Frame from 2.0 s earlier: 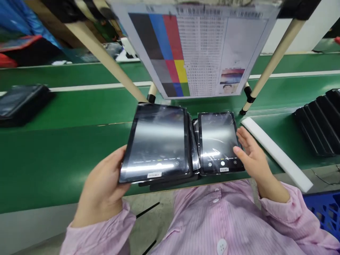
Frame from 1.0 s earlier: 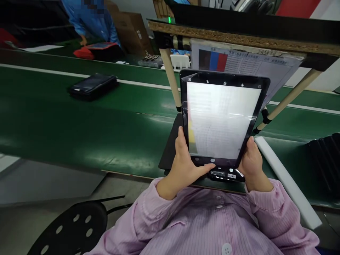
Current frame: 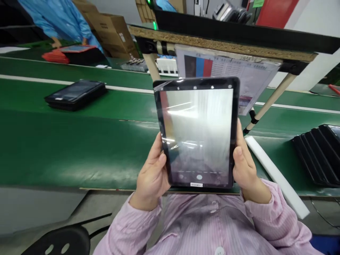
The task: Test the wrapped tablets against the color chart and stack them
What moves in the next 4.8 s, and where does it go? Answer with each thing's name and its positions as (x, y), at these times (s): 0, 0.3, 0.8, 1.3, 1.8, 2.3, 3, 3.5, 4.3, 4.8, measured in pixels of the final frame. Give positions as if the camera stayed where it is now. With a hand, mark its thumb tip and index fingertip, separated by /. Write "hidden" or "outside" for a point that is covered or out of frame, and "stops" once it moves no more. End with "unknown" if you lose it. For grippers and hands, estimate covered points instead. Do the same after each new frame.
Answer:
black tablet in clear wrap: (198, 135) (196, 140) (174, 146) (168, 148) stops
black tablet in clear wrap: (219, 177) (219, 177) (219, 177) (219, 177) (236, 153) (234, 152) (216, 124) (216, 124) (223, 144) (230, 154)
left hand: (164, 153)/(162, 135) (163, 155)/(158, 137) (154, 144)/(153, 133) (195, 165)/(201, 147) (226, 163)/(221, 145) (224, 164)/(217, 143) (209, 167)/(171, 140) (213, 169)/(171, 141) (187, 156)/(184, 141) (215, 160)/(212, 145)
right hand: (236, 144)/(226, 127) (234, 130)/(231, 99) (239, 134)/(242, 123) (249, 154)/(246, 147) (256, 149)/(246, 147) (243, 154)/(240, 142) (246, 135)/(221, 139) (246, 136)/(219, 138) (272, 141)/(264, 108) (257, 131)/(248, 128)

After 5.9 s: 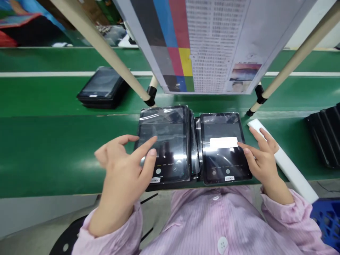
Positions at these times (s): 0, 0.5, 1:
left hand: (152, 149)/(160, 139) (171, 148)/(177, 141) (140, 142)/(137, 132)
right hand: (245, 147)/(236, 146) (248, 146)/(248, 137) (238, 149)/(239, 145)

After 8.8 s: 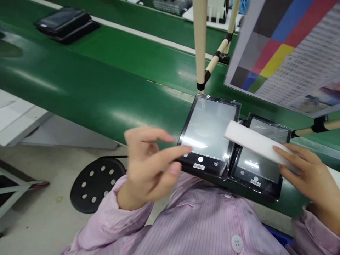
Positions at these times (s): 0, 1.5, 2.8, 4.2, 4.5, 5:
black tablet in clear wrap: (208, 135) (208, 135) (203, 133) (282, 138) (281, 138) (279, 143)
long white foam strip: (263, 146) (272, 153) (316, 188) stops
left hand: (175, 157)/(190, 147) (203, 173)/(218, 169) (182, 155)/(169, 119) (234, 178)/(203, 138) (235, 182)/(203, 142) (222, 186)/(201, 136)
right hand: (280, 161)/(274, 145) (287, 171)/(281, 161) (284, 176)/(290, 164) outside/(283, 159) (339, 195)/(280, 161) outside/(280, 156)

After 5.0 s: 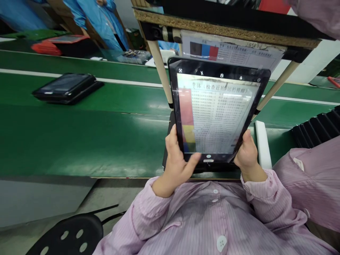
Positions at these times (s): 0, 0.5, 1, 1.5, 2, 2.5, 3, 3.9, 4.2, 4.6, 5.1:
black tablet in clear wrap: (215, 113) (206, 129) (185, 137) (185, 139) (185, 141) (185, 141) (185, 140) (172, 137) stops
black tablet in clear wrap: (229, 141) (229, 141) (229, 141) (229, 141) (229, 141) (229, 141) (227, 139) (229, 116) (221, 108) (223, 108) (226, 107)
left hand: (199, 155)/(174, 124) (175, 142)/(170, 125) (166, 129)/(166, 121) unknown
right hand: (247, 127)/(227, 125) (253, 117)/(248, 86) (250, 122)/(251, 117) (243, 138)/(243, 134) (235, 141)/(234, 135) (247, 131)/(244, 132) (238, 132)/(238, 125) (261, 125)/(246, 116) (252, 118)/(228, 119) (251, 121)/(225, 119) (253, 126)/(229, 115)

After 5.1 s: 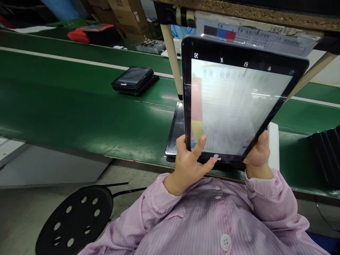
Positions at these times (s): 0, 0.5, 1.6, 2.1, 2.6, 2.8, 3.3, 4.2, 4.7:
black tablet in clear wrap: (236, 103) (236, 104) (226, 116) (228, 112) (227, 123) (241, 125) (239, 141) (235, 139) (235, 139)
left hand: (214, 156)/(204, 134) (214, 161)/(180, 135) (183, 140)/(178, 120) (192, 136)/(186, 120) (199, 135)/(193, 121) (204, 135)/(199, 122) (232, 149)/(225, 127) (186, 130)/(192, 124) (197, 132)/(201, 130)
right hand: (265, 127)/(239, 111) (263, 132)/(240, 113) (271, 135)/(237, 129) (270, 129)/(238, 121) unknown

